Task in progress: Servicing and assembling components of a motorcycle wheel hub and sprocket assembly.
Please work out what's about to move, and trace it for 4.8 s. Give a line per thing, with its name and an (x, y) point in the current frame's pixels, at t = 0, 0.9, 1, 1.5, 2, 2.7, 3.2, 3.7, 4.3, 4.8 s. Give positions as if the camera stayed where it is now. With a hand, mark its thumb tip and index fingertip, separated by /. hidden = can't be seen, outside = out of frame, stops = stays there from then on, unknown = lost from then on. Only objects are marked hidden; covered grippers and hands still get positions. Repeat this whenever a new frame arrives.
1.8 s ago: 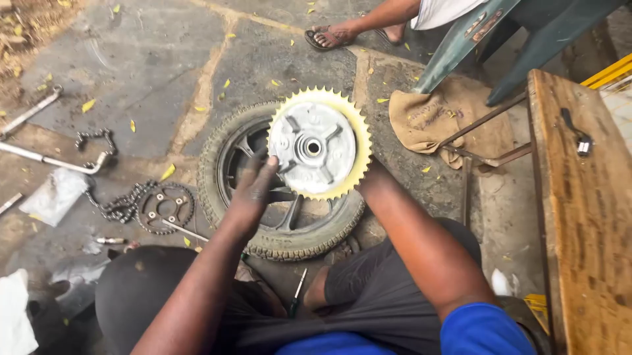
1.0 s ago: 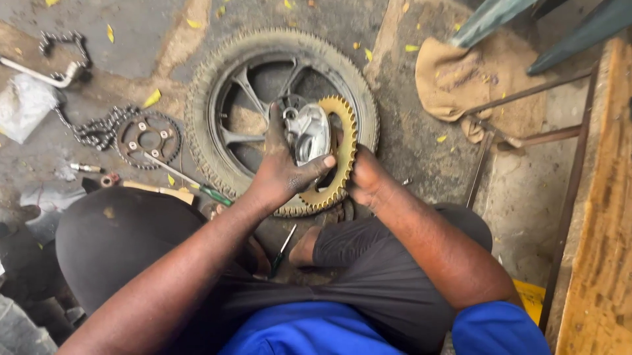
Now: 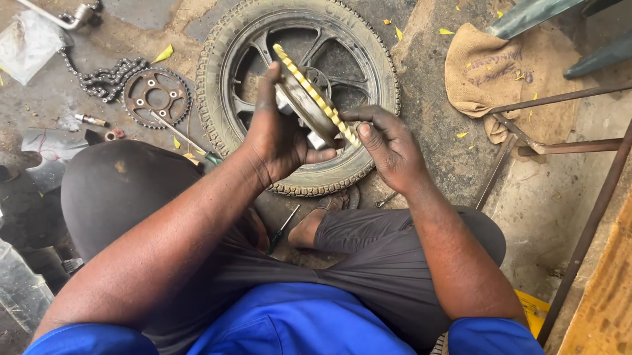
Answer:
gold sprocket on silver hub carrier: (310, 99) (320, 83) (318, 81) (327, 103) (343, 92) (352, 153) (352, 165) (322, 171) (294, 172) (278, 151)
left hand: (273, 65)/(321, 93) (246, 53)/(323, 66) (243, 48)/(310, 57) (266, 70)/(313, 72) (321, 85)/(338, 90) (90, 112)/(46, 79) (124, 162)/(104, 159) (135, 144)/(138, 147) (161, 18)/(163, 16) (202, 52)/(194, 37)
right hand: (361, 125)/(349, 116) (364, 133)/(361, 119) (359, 146)/(356, 128) (353, 136)/(362, 118) (347, 138)/(357, 109) (363, 141)/(359, 147) (355, 159)/(355, 159) (331, 189)/(333, 174) (286, 179)/(296, 170) (293, 89)/(299, 78)

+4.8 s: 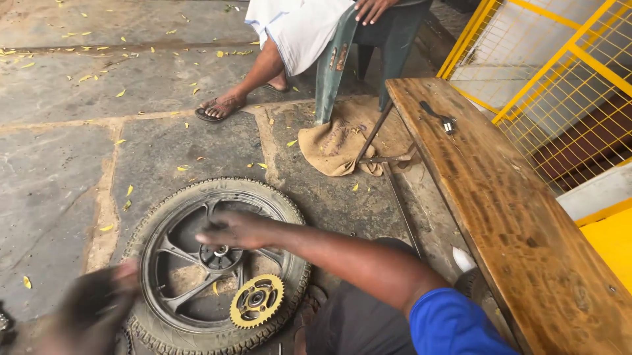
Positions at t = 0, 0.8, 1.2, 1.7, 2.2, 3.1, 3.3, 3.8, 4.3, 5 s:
small metal bush with red wrapping: hidden (213, 264) (217, 268) (211, 261) (213, 265) (215, 266) (217, 270) (238, 255) (228, 269) (220, 269)
left hand: (122, 282)/(114, 276) (208, 267)/(203, 259) (211, 273)/(207, 264) (205, 267)/(197, 261) (208, 269)/(202, 261) (216, 275)/(211, 269) (217, 279)/(212, 270) (216, 265)/(221, 266) (219, 271)/(223, 275) (207, 276)/(219, 273)
right hand: (209, 254)/(214, 242) (213, 260)/(210, 259) (217, 256)/(219, 259) (214, 260)/(212, 253) (217, 265)/(219, 255) (215, 264)/(217, 252) (215, 268)/(217, 256) (227, 262)/(225, 255) (219, 267)/(219, 263) (216, 283)/(219, 264)

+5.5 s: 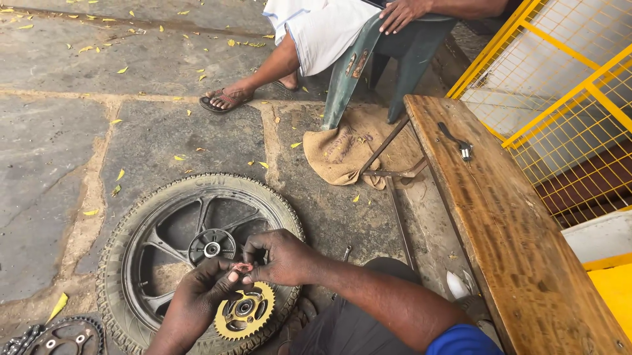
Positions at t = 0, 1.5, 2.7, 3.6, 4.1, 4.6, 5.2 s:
small metal bush with red wrapping: (241, 269) (249, 274) (246, 253) (251, 245) (237, 235) (246, 243) (237, 241)
left hand: (237, 274)/(245, 270) (257, 288)/(240, 280) (246, 266)/(235, 253) (256, 255)/(243, 254) (238, 239)/(236, 237) (248, 249)/(245, 247) (246, 247)/(240, 239)
right hand: (247, 281)/(252, 264) (250, 273)/(253, 269) (253, 248)/(247, 247) (258, 234)/(253, 235) (250, 244)/(251, 233) (259, 234)/(257, 236) (252, 241)/(249, 235)

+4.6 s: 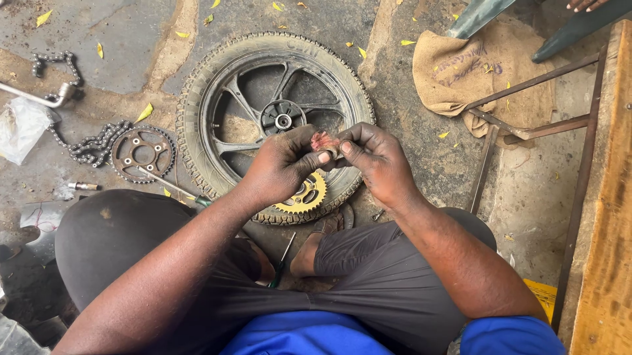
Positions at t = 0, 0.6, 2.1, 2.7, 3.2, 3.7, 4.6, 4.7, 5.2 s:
small metal bush with red wrapping: (326, 147) (320, 142) (321, 145) (321, 146) (321, 148) (317, 143) (301, 158) stops
left hand: (328, 155)/(324, 152) (328, 153)/(323, 141) (326, 153)/(321, 141) (328, 155)/(326, 147) (326, 149)/(322, 143) (319, 149)/(321, 143) (303, 164)/(299, 151) (303, 164)/(299, 150) (304, 173)/(303, 158)
right hand: (343, 144)/(339, 144) (336, 150)/(335, 141) (338, 147)/(336, 139) (336, 148)/(349, 127) (338, 150)/(348, 130) (334, 150)/(345, 129) (320, 164)/(319, 155) (319, 166)/(319, 156) (318, 166)/(319, 161)

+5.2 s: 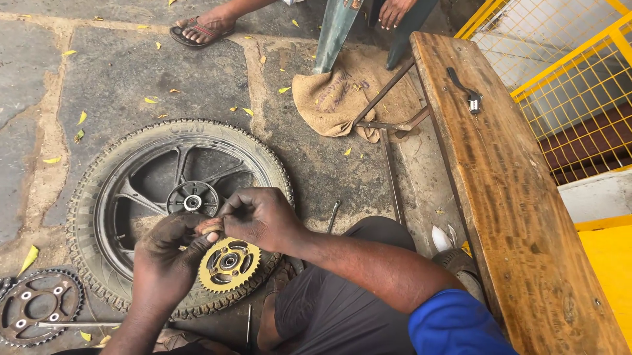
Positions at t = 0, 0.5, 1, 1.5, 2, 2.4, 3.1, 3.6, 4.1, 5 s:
small metal bush with red wrapping: (209, 227) (204, 220) (205, 228) (212, 229) (210, 225) (220, 211) (222, 207) (226, 211) (228, 213) (219, 211)
left hand: (215, 236)/(209, 223) (205, 229)/(200, 213) (209, 236)/(204, 224) (215, 238)/(213, 229) (206, 227)/(207, 217) (217, 215)/(216, 212) (221, 214)/(218, 203) (231, 222)/(219, 205) (228, 228)/(218, 210) (219, 219)/(216, 210)
right hand: (226, 224)/(226, 220) (219, 232)/(212, 215) (225, 231)/(212, 212) (226, 227)/(216, 219) (224, 224)/(219, 215) (227, 221)/(225, 211) (235, 212)/(237, 198) (239, 204)/(235, 194) (236, 214)/(239, 204) (231, 212)/(234, 204)

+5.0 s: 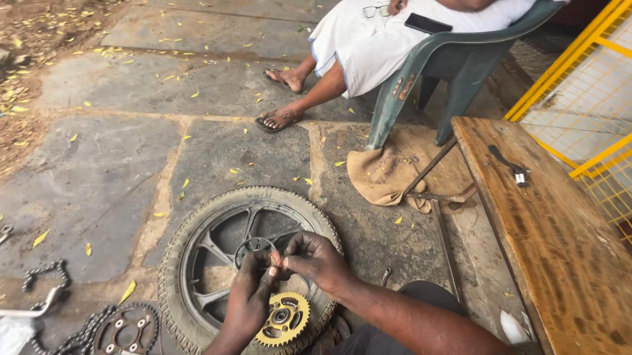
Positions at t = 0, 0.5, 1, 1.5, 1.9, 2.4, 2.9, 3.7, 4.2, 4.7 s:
left hand: (276, 267)/(274, 259) (275, 271)/(268, 261) (273, 275)/(269, 270) (272, 277)/(267, 267) (276, 279)/(264, 263) (279, 282)/(267, 263) (275, 280)/(267, 258) (275, 281)/(274, 270) (268, 272)/(272, 263) (271, 277)/(280, 262)
right hand: (286, 262)/(290, 255) (282, 264)/(284, 260) (286, 269)/(289, 266) (281, 267)/(285, 258) (279, 272)/(284, 261) (282, 270)/(288, 269) (283, 266)/(287, 256) (287, 268)/(299, 259) (282, 260)/(287, 258) (292, 254)/(295, 252)

